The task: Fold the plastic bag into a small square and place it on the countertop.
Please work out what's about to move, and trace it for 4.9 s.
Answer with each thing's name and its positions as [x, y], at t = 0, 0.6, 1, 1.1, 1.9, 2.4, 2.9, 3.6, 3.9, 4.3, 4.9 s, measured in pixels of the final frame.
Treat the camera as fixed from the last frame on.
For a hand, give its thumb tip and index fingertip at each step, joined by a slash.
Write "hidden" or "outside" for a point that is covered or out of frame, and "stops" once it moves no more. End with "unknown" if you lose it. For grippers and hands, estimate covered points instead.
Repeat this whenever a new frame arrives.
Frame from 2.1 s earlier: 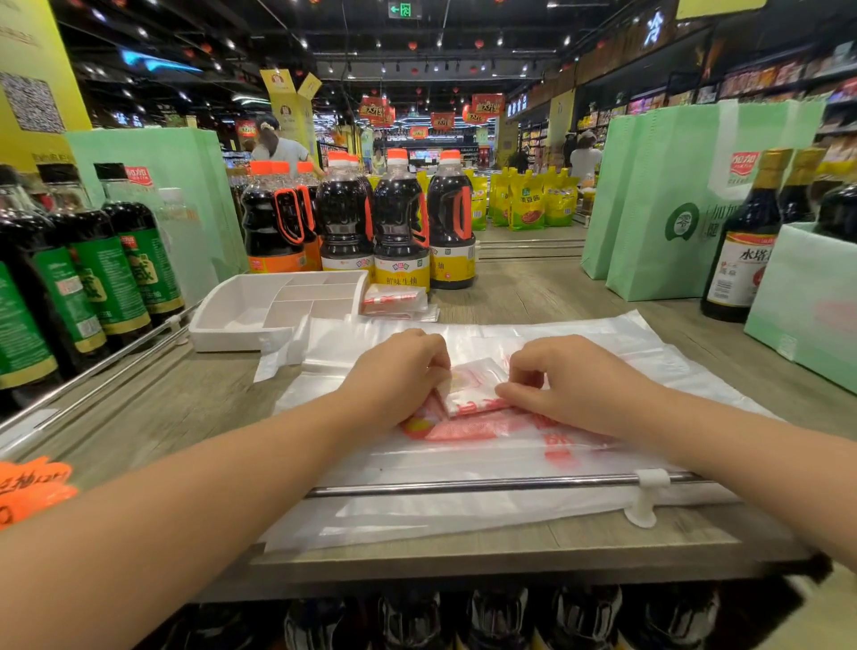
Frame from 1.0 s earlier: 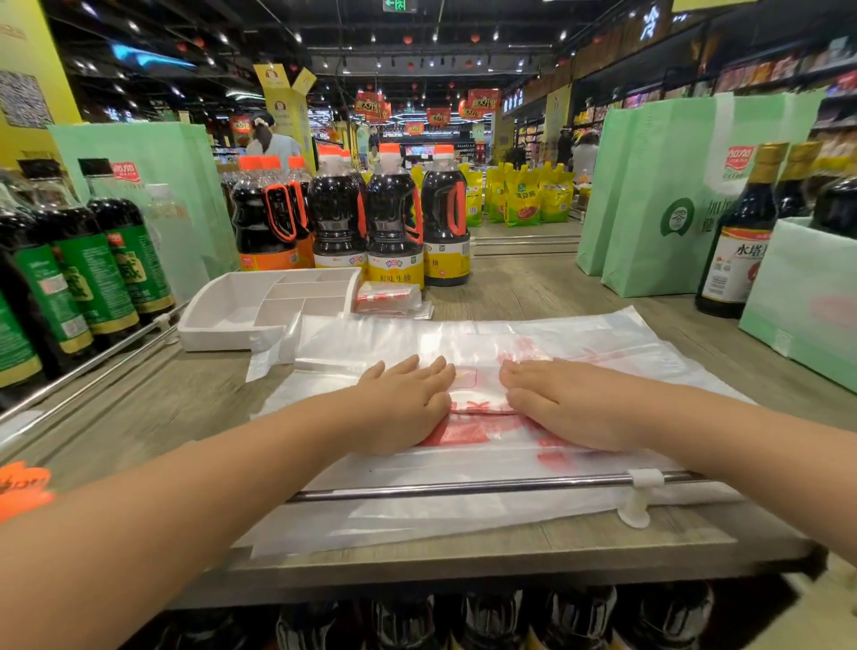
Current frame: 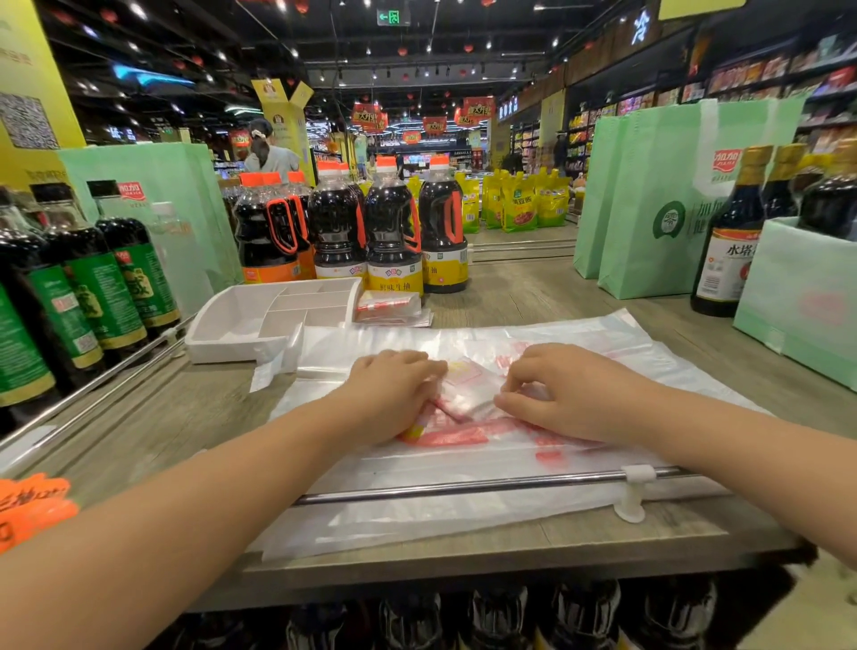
white plastic bag with red print: [467, 389] [463, 393] [466, 392] [466, 391] [389, 280] [389, 297] stops
white plastic bag with red print: [493, 434] [493, 434] [493, 434] [493, 434] [493, 434] [493, 434] [493, 434] [493, 434] [493, 434] [463, 411] [465, 415]
left hand: [434, 378]/[447, 363] [453, 402]/[449, 365] [482, 413]/[454, 384] [483, 414]/[459, 376] [374, 288]/[381, 286] [369, 316]/[372, 319] [368, 323]/[375, 306] [394, 318]/[399, 293] [407, 477]/[445, 442] [386, 509]/[420, 422] [399, 431]/[417, 432]
right hand: [495, 398]/[508, 403] [486, 403]/[474, 366] [477, 402]/[477, 374] [473, 399]/[476, 367] [401, 284]/[416, 281] [403, 308]/[410, 301] [407, 319]/[402, 300] [431, 329]/[426, 304] [514, 439]/[486, 423] [524, 463]/[494, 409] [535, 457]/[505, 421]

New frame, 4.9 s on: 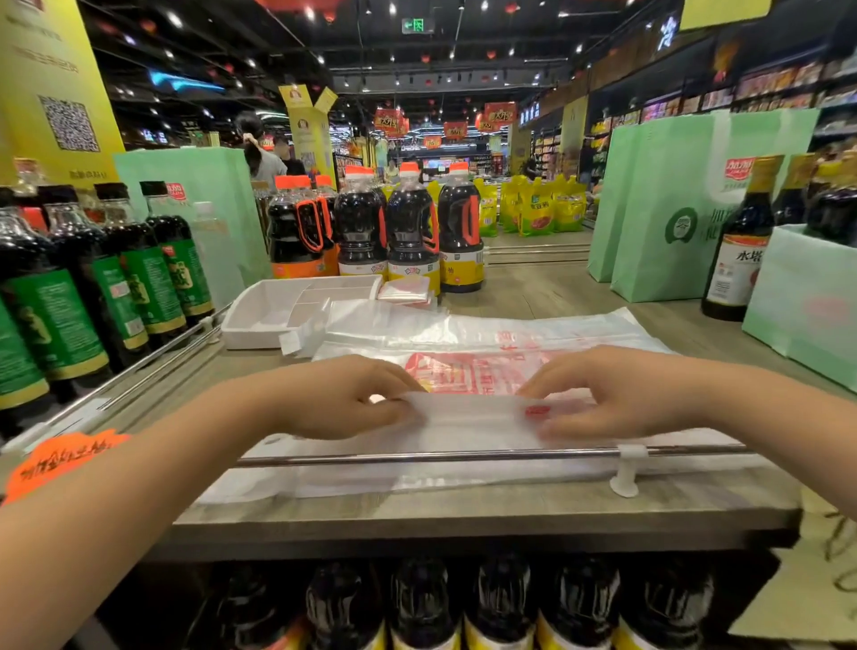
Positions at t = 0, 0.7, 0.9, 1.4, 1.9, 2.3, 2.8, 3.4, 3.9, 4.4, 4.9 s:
white plastic bag with red print: [475, 399] [471, 385] [479, 386] [484, 387] [480, 383] [475, 387] [481, 389] [480, 388] [478, 378] [478, 367] [482, 376]
left hand: [416, 409]/[431, 412] [340, 392]/[347, 375] [376, 400]/[402, 367] [430, 434]/[460, 407] [410, 384]/[422, 382] [419, 382]/[428, 359] [451, 405]/[469, 376] [434, 411]/[441, 380] [425, 385]/[436, 372] [428, 349]/[423, 340] [447, 377]/[454, 358]
right hand: [538, 435]/[513, 405] [612, 386]/[606, 362] [601, 393]/[579, 363] [556, 424]/[524, 402] [560, 378]/[548, 383] [547, 379]/[527, 358] [517, 395]/[499, 373] [534, 406]/[527, 371] [536, 387]/[513, 373] [526, 357]/[525, 333] [517, 374]/[506, 360]

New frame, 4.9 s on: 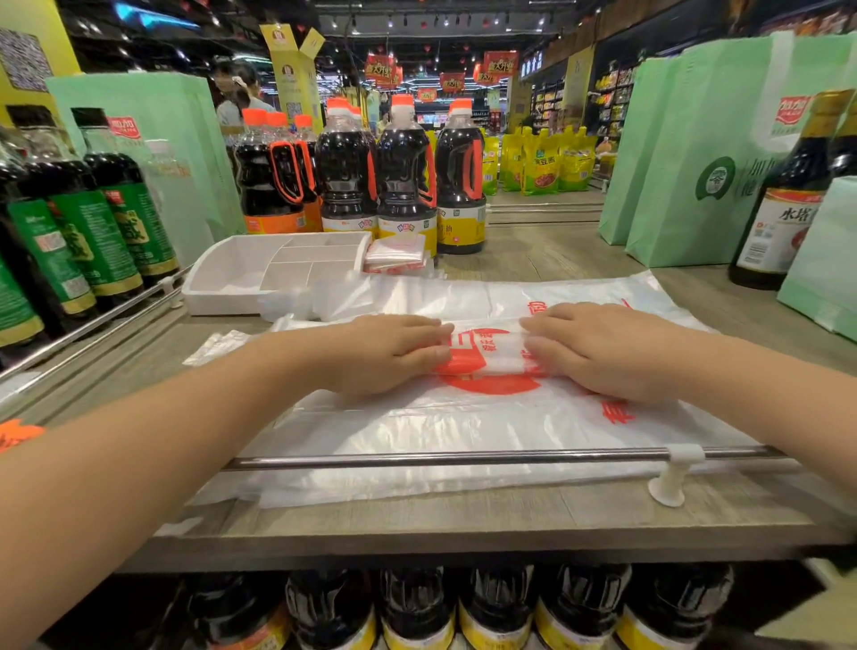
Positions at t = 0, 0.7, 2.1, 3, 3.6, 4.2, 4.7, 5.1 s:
white plastic bag with red print: [485, 348] [474, 350] [472, 363] [482, 351] [495, 367] stops
left hand: [447, 351]/[454, 328] [423, 364]/[401, 345] [411, 382]/[461, 384] [431, 398]/[460, 354] [464, 430]/[489, 387] [459, 440]/[485, 398] [456, 432]/[467, 396] [475, 422]/[472, 395]
right hand: [530, 348]/[514, 331] [530, 370]/[529, 335] [541, 359]/[499, 347] [503, 402]/[493, 392] [524, 431]/[487, 381] [538, 445]/[500, 385] [534, 443]/[541, 416] [522, 409]/[499, 397]

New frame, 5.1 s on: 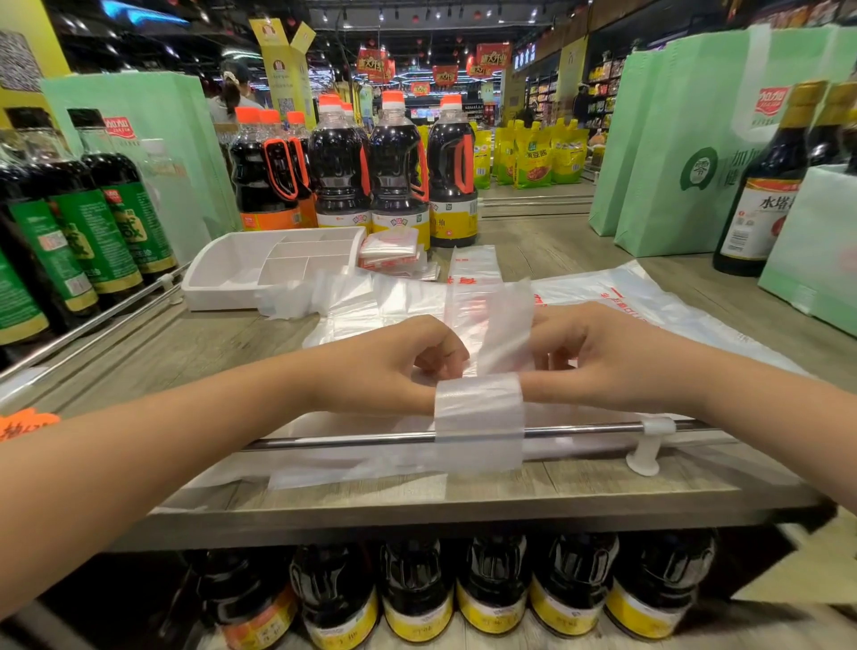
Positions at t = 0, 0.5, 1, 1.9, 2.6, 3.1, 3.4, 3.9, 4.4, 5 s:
white plastic bag with red print: [482, 355] [475, 349] [481, 343] [496, 342] [501, 330] [507, 320] [499, 321] [491, 325] stops
left hand: [465, 403]/[462, 379] [467, 386]/[464, 393] [472, 365]/[455, 324] [460, 386]/[492, 368] [475, 351]/[493, 352] [479, 350]/[474, 356] [482, 334]/[466, 342] [479, 345]/[459, 326] [489, 370]/[486, 329] [458, 364]/[476, 350]
right hand: [508, 389]/[487, 378] [513, 381]/[500, 370] [508, 382]/[522, 391] [521, 376]/[509, 368] [540, 370]/[506, 364] [513, 338]/[526, 350] [505, 331]/[532, 325] [504, 341]/[506, 313] [507, 355]/[498, 327] [524, 346]/[505, 350]

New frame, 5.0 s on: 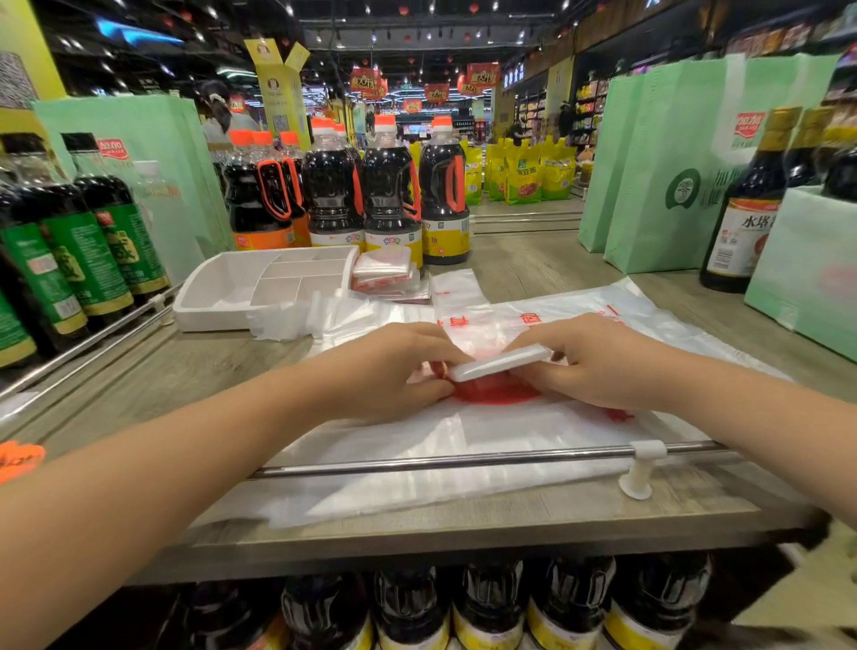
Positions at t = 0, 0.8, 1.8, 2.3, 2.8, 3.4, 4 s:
white plastic bag with red print: [487, 348] [477, 341] [478, 354] [480, 348] [483, 366] [479, 350] [477, 338]
left hand: [451, 385]/[469, 371] [448, 365]/[459, 365] [457, 354]/[441, 348] [452, 382]/[466, 346] [445, 384]/[470, 372] [445, 379]/[454, 373] [450, 347]/[434, 368]
right hand: [516, 367]/[498, 371] [496, 353]/[486, 354] [494, 360]/[498, 357] [489, 378]/[489, 355] [516, 388]/[492, 381] [504, 370]/[486, 364] [494, 356]/[502, 326]

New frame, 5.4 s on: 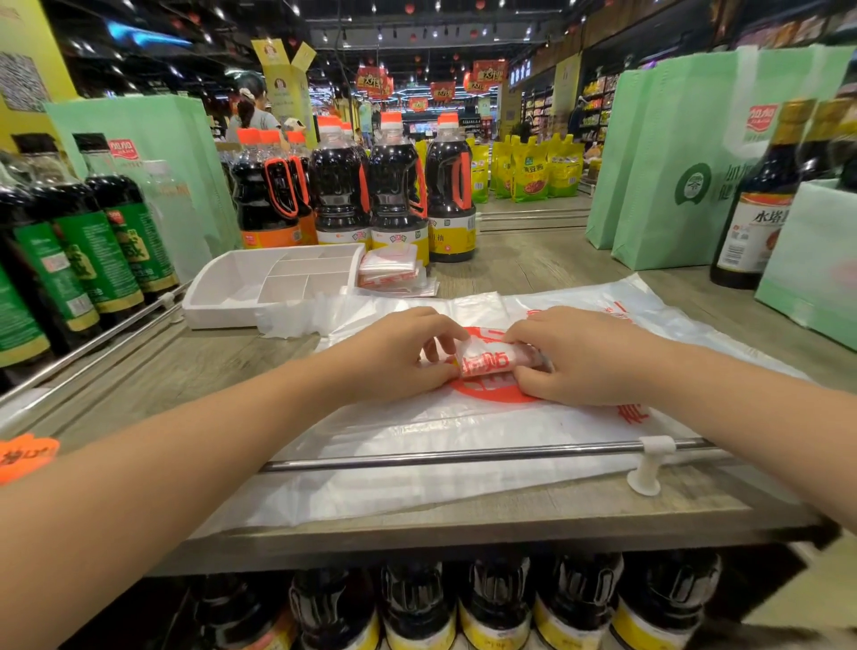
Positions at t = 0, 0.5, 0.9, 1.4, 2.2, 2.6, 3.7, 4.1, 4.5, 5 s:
white plastic bag with red print: [493, 357] [488, 350] [491, 324] [484, 341] [487, 354] [486, 354] [481, 352] [474, 351] [478, 354] [482, 355]
left hand: [455, 367]/[469, 336] [457, 357]/[469, 344] [458, 333]/[454, 339] [457, 338]/[432, 359] [475, 350]/[469, 345] [471, 359]/[469, 328] [477, 363]/[467, 331] [449, 336]/[457, 330] [466, 352]/[467, 332] [456, 368]/[460, 334]
right hand: [513, 371]/[517, 359] [514, 362]/[510, 359] [513, 331]/[520, 344] [507, 341]/[534, 355] [498, 346]/[502, 347] [501, 353]/[500, 326] [494, 351]/[510, 360] [495, 350]/[507, 345] [492, 352]/[490, 335] [507, 360]/[499, 327]

